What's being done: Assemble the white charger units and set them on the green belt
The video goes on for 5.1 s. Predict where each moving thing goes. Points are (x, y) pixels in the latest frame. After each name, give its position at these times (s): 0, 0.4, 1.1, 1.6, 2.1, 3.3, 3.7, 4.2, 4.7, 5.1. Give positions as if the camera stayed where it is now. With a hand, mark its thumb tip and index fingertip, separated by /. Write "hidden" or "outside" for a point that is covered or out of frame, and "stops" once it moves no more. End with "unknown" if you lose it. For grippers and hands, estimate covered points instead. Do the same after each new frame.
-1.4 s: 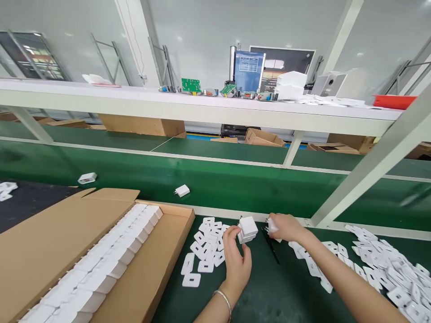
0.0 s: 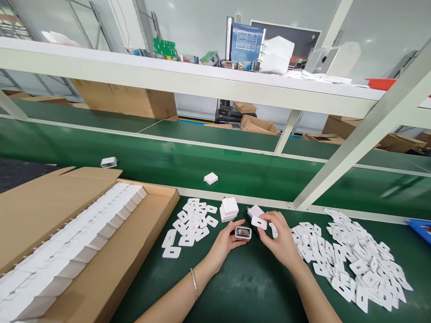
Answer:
white charger body: (243, 232) (243, 234) (243, 233) (244, 237) (235, 216) hidden (229, 197) stops
white charger body: (255, 212) (255, 212) (255, 212) (255, 212) (255, 212) (255, 212) (258, 211) (270, 216) (258, 229) (254, 230)
white slotted cover plate: (259, 223) (243, 233) (243, 238) (244, 240) (238, 221) hidden hidden hidden hidden hidden
white slotted cover plate: hidden hidden hidden hidden hidden (267, 216) (273, 216) (285, 208) (277, 217) (264, 225)
left hand: (234, 218)/(245, 220) (234, 218)/(244, 217) (239, 231)/(247, 219) (241, 233)/(250, 232) (232, 224)/(235, 217) (248, 208)/(250, 198) (256, 217)/(260, 207) (265, 216)/(271, 209) (252, 226)/(259, 221) (250, 226)/(257, 222)
right hand: (261, 226)/(259, 221) (246, 235)/(243, 229) (247, 232)/(243, 228) (244, 234)/(243, 233) (255, 227)/(257, 212) (270, 215)/(270, 217) (276, 214)/(274, 220) (292, 210)/(283, 212) (281, 214)/(272, 216) (271, 220)/(260, 223)

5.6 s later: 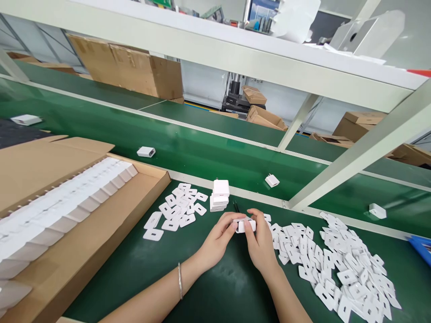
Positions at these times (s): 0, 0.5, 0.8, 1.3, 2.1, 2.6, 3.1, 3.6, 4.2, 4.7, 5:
white charger body: (244, 226) (242, 226) (244, 226) (242, 229) (224, 184) (224, 184) (224, 184) (224, 185) (223, 190) (223, 193) hidden
stack of white chargers: (220, 198) (220, 198) (220, 198) (220, 198) (220, 198) (220, 198) (220, 198) (221, 198) (220, 198) (222, 199) (224, 221)
white slotted cover plate: (246, 226) (241, 229) (243, 233) (242, 238) hidden hidden hidden hidden hidden hidden hidden
left hand: (237, 221)/(246, 217) (238, 227)/(248, 219) (238, 229)/(248, 216) (238, 231)/(247, 224) (209, 183)/(212, 177) (220, 186)/(220, 179) (220, 188)/(221, 178) (223, 196)/(220, 180) (223, 203)/(215, 178) (216, 190)/(222, 183) (220, 228)/(220, 201)
right hand: (247, 220)/(247, 212) (246, 222)/(240, 217) (245, 226)/(245, 216) (248, 229)/(242, 222) (224, 191)/(223, 177) (221, 189)/(221, 178) (224, 190)/(224, 178) (225, 190)/(225, 177) (231, 184)/(228, 176) (227, 188)/(218, 193) (229, 228)/(226, 202)

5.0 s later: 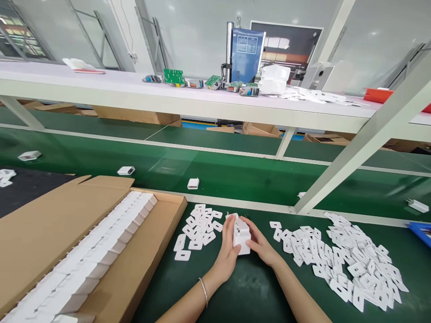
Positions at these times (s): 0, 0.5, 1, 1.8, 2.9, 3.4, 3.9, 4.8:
stack of white chargers: (240, 234) (242, 246) (239, 248) (238, 247) (230, 269) (119, 261) (124, 251) (110, 256)
white charger body: (125, 170) (125, 170) (125, 170) (125, 170) (125, 170) (125, 170) (125, 170) (251, 184)
left hand: (239, 241)/(234, 217) (243, 267)/(242, 228) (239, 270)/(241, 234) (238, 269)/(242, 237) (224, 280)/(223, 260) (118, 271)/(113, 258) (106, 283)/(108, 252) (121, 261)/(135, 243)
right hand: (246, 240)/(239, 217) (247, 269)/(241, 223) (247, 273)/(239, 226) (233, 223)/(226, 219) (243, 272)/(235, 260) (142, 250)/(133, 243) (149, 246)/(134, 216) (256, 186)/(258, 180)

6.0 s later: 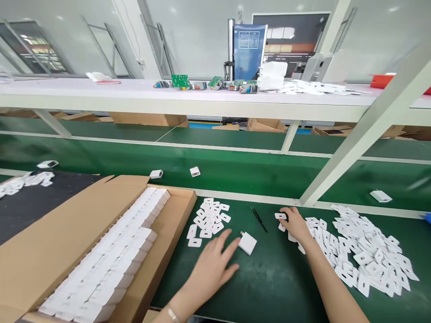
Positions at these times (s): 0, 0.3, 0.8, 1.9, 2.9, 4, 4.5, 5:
white charger body: (247, 243) (249, 242) (247, 249) (244, 249) (246, 255) stops
white charger body: (156, 174) (156, 174) (156, 174) (156, 174) (156, 174) (156, 174) (156, 174) (284, 183)
white slotted cover plate: (280, 216) (281, 213) (272, 234) (246, 253) (246, 258) (246, 256) stops
left hand: (231, 258)/(237, 240) (253, 252)/(257, 237) (240, 250)/(255, 236) (243, 249)/(254, 243) (239, 251)/(250, 250) (239, 248)/(250, 251) (244, 252)/(249, 248) (245, 252)/(249, 249)
right hand: (282, 216)/(281, 212) (283, 212)/(281, 216) (277, 238)/(274, 232) (251, 246)/(250, 237) (251, 249)/(245, 248) (254, 248)/(244, 251) (251, 249)/(243, 251) (282, 175)/(283, 172)

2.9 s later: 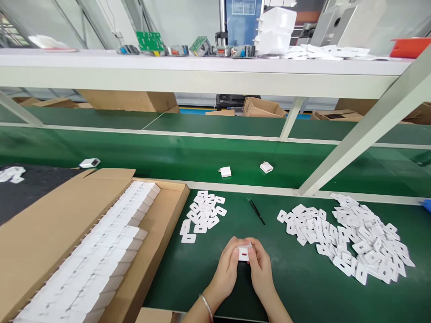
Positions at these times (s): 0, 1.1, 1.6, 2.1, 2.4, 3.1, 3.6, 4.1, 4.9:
white charger body: (244, 252) (244, 253) (242, 250) (242, 250) (234, 243) (243, 252) (247, 252) (250, 251) (144, 213)
white charger body: (226, 171) (226, 171) (226, 171) (285, 174) (273, 191) (270, 203) stops
white slotted cover plate: (244, 255) (244, 254) (242, 253) (243, 252) (236, 244) (245, 254) (249, 253) (256, 256) hidden
left hand: (237, 247)/(248, 244) (237, 245)/(248, 246) (242, 249)/(247, 243) (243, 249)/(247, 243) (231, 240)/(240, 237) (241, 249)/(249, 244) (243, 245)/(253, 244) (240, 242)/(253, 245) (150, 211)/(151, 206)
right hand: (249, 245)/(243, 243) (252, 244)/(242, 246) (249, 245)/(241, 246) (283, 164)/(283, 162) (271, 189)/(267, 186) (245, 248)/(245, 239) (255, 245)/(250, 236) (264, 253)/(255, 241) (277, 242)/(283, 226)

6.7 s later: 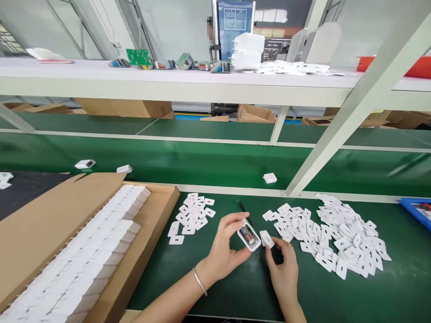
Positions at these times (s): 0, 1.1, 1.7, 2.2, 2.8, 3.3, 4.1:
white charger body: (249, 236) (225, 253) (231, 254) (238, 255) (238, 259) (240, 266) (237, 272)
white slotted cover plate: (267, 239) (247, 257) (231, 257) (234, 262) (235, 265) (237, 281) hidden
left hand: (250, 244)/(245, 225) (230, 256)/(225, 247) (223, 252)/(234, 249) (231, 252)/(242, 247) (229, 250)/(243, 251) (228, 284)/(237, 246) (226, 280)/(233, 255)
right hand: (269, 245)/(270, 240) (257, 253)/(255, 273) (238, 250)/(236, 250) (243, 256)/(239, 247) (238, 259)/(235, 255) (240, 282)/(239, 252) (232, 281)/(233, 261)

